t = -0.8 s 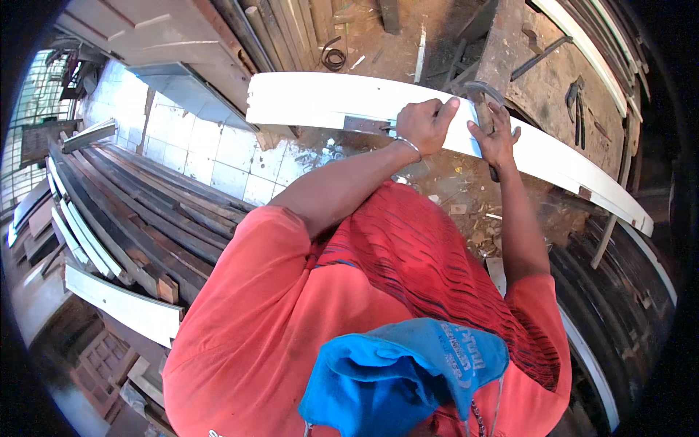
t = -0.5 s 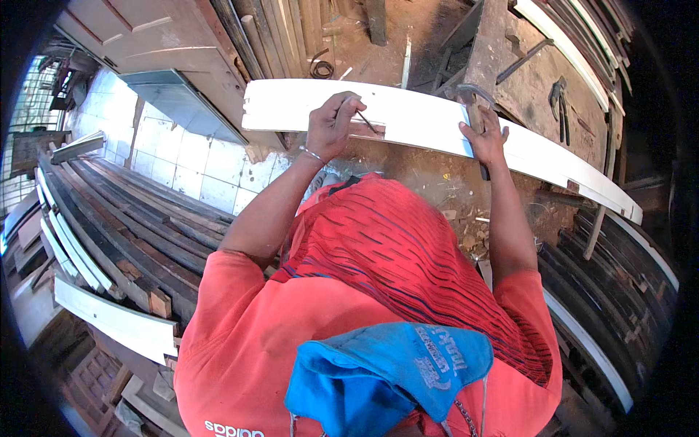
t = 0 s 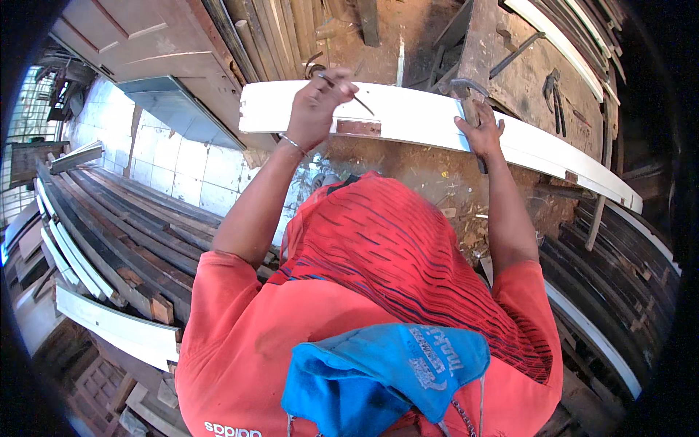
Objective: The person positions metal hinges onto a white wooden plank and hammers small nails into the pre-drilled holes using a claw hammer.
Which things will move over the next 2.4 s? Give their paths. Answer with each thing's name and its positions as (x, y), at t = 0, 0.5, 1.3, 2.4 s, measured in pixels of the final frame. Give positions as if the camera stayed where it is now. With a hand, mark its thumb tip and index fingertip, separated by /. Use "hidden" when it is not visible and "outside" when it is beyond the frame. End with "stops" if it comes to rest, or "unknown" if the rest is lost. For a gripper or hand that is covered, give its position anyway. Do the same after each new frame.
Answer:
claw hammer with wooden handle: (472, 114) (474, 124) (479, 191) (459, 171)
thin metal chisel: (352, 96) (381, 116) (371, 103) (389, 114)
left hand: (346, 87)/(349, 77) (388, 124)/(393, 116) (377, 101)/(380, 91) (389, 119)/(396, 109)
right hand: (455, 121)/(474, 105) (458, 132)/(476, 118) (458, 194)/(469, 183) (437, 184)/(447, 169)

